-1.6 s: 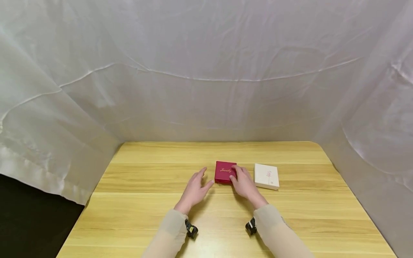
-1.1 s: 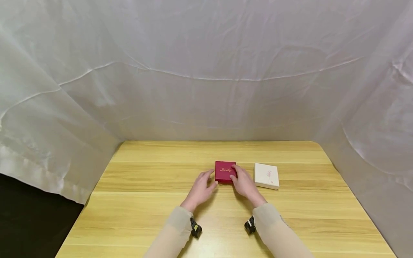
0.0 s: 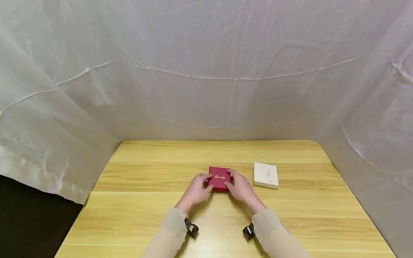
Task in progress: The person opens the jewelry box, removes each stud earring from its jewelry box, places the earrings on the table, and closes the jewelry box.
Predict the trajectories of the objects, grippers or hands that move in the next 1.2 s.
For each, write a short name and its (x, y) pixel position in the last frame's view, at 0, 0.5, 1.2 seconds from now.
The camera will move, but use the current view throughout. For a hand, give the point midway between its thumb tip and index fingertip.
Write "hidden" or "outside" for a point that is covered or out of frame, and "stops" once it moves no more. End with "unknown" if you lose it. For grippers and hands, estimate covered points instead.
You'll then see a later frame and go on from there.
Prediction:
red jewelry box lid with gold lettering: (219, 178) (212, 184) (207, 194)
red jewelry box base with black insert: (219, 190) (212, 197) (208, 208)
left hand: (214, 180) (206, 187) (201, 198)
right hand: (227, 176) (220, 182) (215, 192)

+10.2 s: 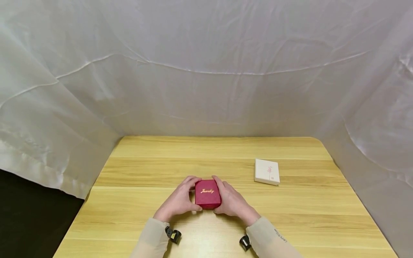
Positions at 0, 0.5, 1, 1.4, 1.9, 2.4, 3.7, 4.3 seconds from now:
red jewelry box lid with gold lettering: (207, 192) (204, 191) (198, 186) (190, 181) (176, 178) (172, 175) (171, 171) (171, 171)
left hand: (204, 194) (200, 192) (195, 189) (187, 186) (173, 182) (168, 178) (167, 171) (177, 176)

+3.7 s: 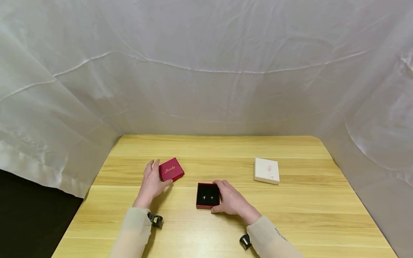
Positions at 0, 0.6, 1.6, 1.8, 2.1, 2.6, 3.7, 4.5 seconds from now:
left hand: (166, 170) (177, 175) (201, 194) (203, 196) stops

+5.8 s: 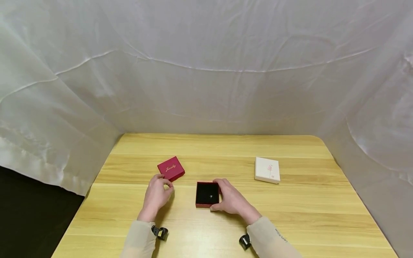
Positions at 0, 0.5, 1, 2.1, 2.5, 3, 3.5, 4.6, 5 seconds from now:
small stud earring: (173, 188) (172, 185) (167, 187) (164, 185) stops
left hand: (174, 188) (172, 186) (166, 188) (160, 183) (167, 180) (190, 185) (203, 191) (211, 196) (211, 197)

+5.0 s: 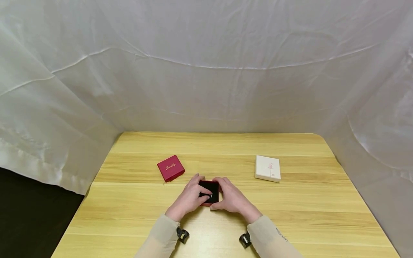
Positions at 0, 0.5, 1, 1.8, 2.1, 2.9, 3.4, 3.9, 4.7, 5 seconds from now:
small stud earring: (211, 196) (211, 195) (211, 196) (210, 197) (206, 194) (176, 181) (168, 184) (167, 186) (164, 186) (163, 185)
left hand: (211, 196) (212, 196) (212, 195) (211, 197) (207, 195) (177, 182) (169, 185) (168, 187) (165, 186) (164, 185)

